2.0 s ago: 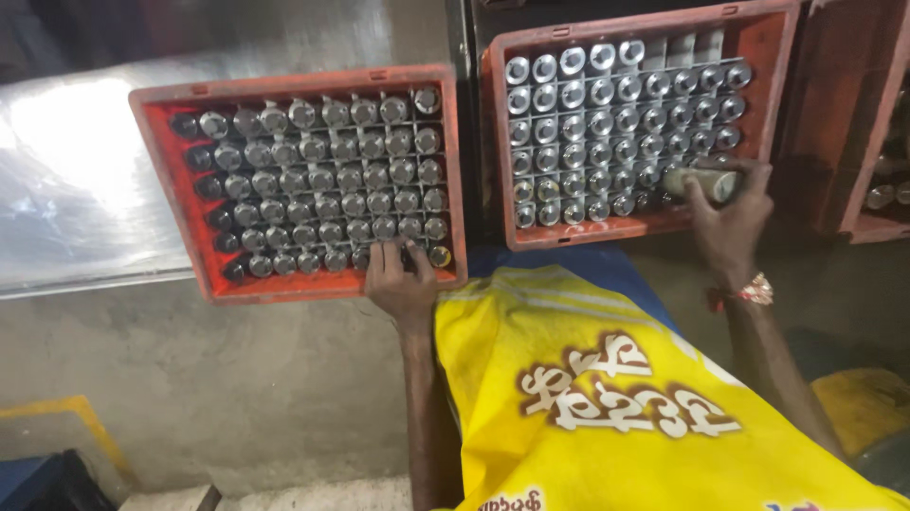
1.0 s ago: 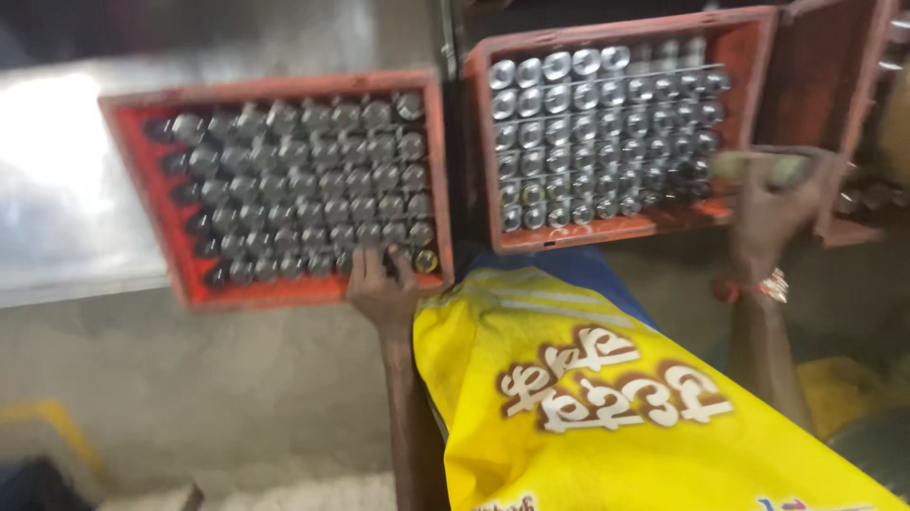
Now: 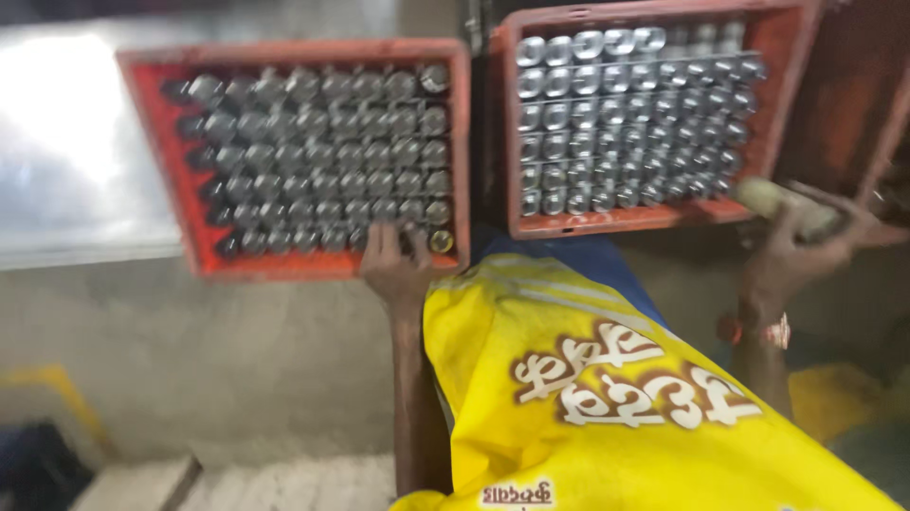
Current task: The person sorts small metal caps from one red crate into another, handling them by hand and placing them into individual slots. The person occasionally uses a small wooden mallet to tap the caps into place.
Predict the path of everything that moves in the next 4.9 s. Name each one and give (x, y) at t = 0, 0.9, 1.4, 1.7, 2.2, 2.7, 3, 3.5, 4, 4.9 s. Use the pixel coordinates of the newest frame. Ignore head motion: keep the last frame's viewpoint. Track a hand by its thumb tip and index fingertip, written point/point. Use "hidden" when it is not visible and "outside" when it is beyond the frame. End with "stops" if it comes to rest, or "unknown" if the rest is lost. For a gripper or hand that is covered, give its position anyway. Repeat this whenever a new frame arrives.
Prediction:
pale cylindrical mallet: (786, 207) (661, 213) (605, 236) (598, 243) (528, 246) (613, 235) (588, 238) (824, 205) outside outside
left hand: (408, 226)/(404, 223) (404, 232)/(400, 229) (401, 238)/(395, 235) (401, 243)/(394, 243) (398, 249)/(390, 249) (400, 245)/(393, 244) (408, 241)/(402, 241) (697, 510)/(711, 500) outside (883, 483)/outside
right hand: (771, 203)/(796, 200) (642, 216)/(668, 201) (590, 235)/(602, 215) (591, 236)/(621, 215) (519, 255)/(524, 228) (587, 227)/(606, 211) (574, 242)/(590, 221) (801, 202)/(842, 196) (646, 220)/(629, 222) outside

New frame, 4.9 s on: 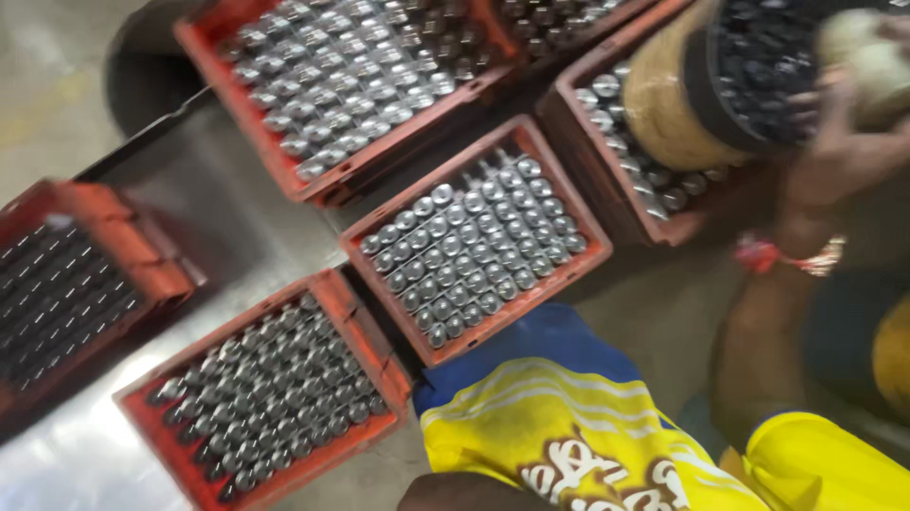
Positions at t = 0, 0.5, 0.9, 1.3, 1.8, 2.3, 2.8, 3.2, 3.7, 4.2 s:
shiny metal cap: hidden hidden hidden hidden hidden hidden (392, 222) (375, 248) hidden hidden
left hand: (664, 454)/(693, 395) (461, 290)/(429, 239) (360, 251)/(346, 234) (346, 258)/(311, 235) (352, 247)/(321, 232) (374, 235)/(332, 213) (356, 274)/(309, 250) (349, 266)/(320, 250) (349, 257)/(330, 245) (391, 235)/(375, 212)

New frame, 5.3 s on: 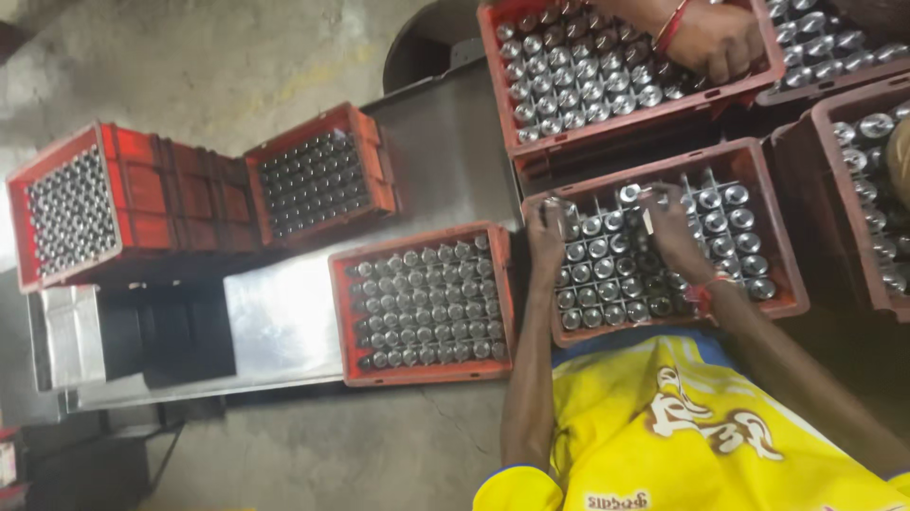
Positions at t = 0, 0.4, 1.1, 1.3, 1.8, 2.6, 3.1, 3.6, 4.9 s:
shiny metal cap: (553, 217) (593, 196) hidden hidden hidden hidden hidden hidden hidden
shiny metal cap: (651, 199) (618, 199) hidden hidden hidden hidden hidden hidden hidden
left hand: (558, 199)/(554, 194) (588, 206)/(587, 184) (616, 197)/(599, 180) (589, 204)/(573, 185) (562, 238)/(535, 215) (558, 230)/(534, 205) (555, 236)/(527, 215) (538, 238)/(526, 229) (551, 243)/(546, 233)
right hand: (641, 197)/(647, 182) (611, 202)/(619, 177) (617, 198)/(633, 173) (616, 202)/(631, 172) (651, 181)/(659, 170) (561, 232)/(568, 194) (560, 230)/(570, 208) (579, 210)/(583, 198) (608, 223)/(608, 211)

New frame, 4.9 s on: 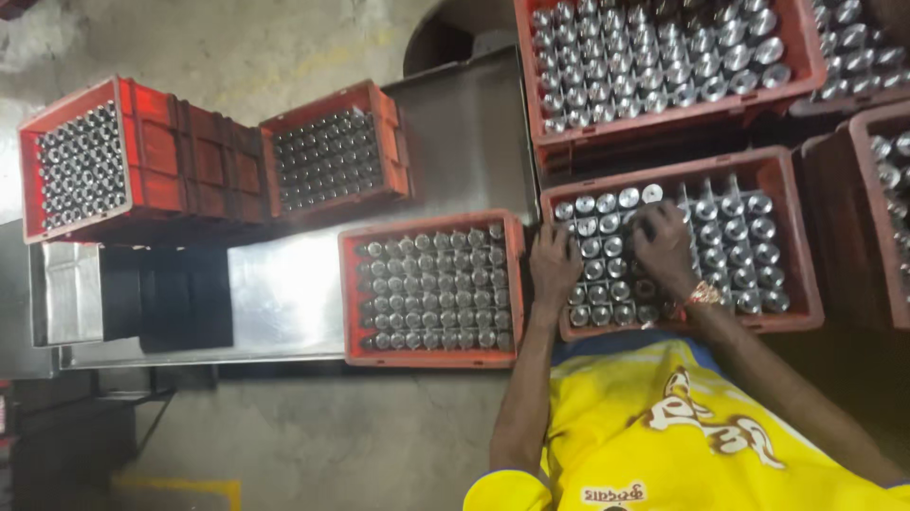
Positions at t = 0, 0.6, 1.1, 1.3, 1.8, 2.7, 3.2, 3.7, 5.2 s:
shiny metal cap: hidden hidden (583, 214) (609, 208) hidden hidden hidden hidden hidden
shiny metal cap: hidden hidden (664, 209) (642, 209) hidden hidden hidden hidden hidden
left hand: (572, 241)/(569, 230) (609, 230)/(619, 213) (592, 200)/(588, 187) (618, 208)/(613, 187) (605, 221)/(601, 208) (625, 231)/(630, 205) (646, 212)/(669, 192) (648, 206)/(618, 165) (712, 209)/(725, 183)
right hand: (634, 225)/(634, 213) (619, 228)/(638, 200) (658, 195)/(655, 174) (625, 208)/(642, 178) (635, 207)/(639, 198) (651, 213)/(663, 191) (664, 212)/(684, 177) (718, 197)/(725, 182) (725, 215)/(750, 185)

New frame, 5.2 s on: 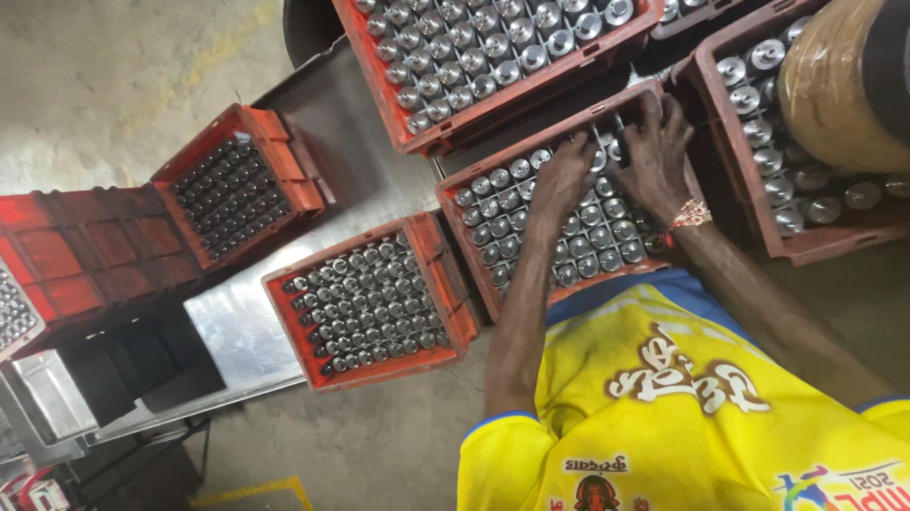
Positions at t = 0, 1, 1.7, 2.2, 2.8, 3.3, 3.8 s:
left hand: (594, 170)/(598, 142) (596, 175)/(591, 156) (467, 242)/(437, 210) (463, 248)/(434, 215) (468, 253)/(440, 219) (469, 250)/(445, 222) (470, 252)/(449, 226)
right hand: (611, 168)/(627, 132) (630, 167)/(616, 138) (621, 161)/(631, 98) (609, 174)/(616, 134) (581, 174)/(594, 157) (619, 168)/(618, 139) (620, 164)/(612, 143)

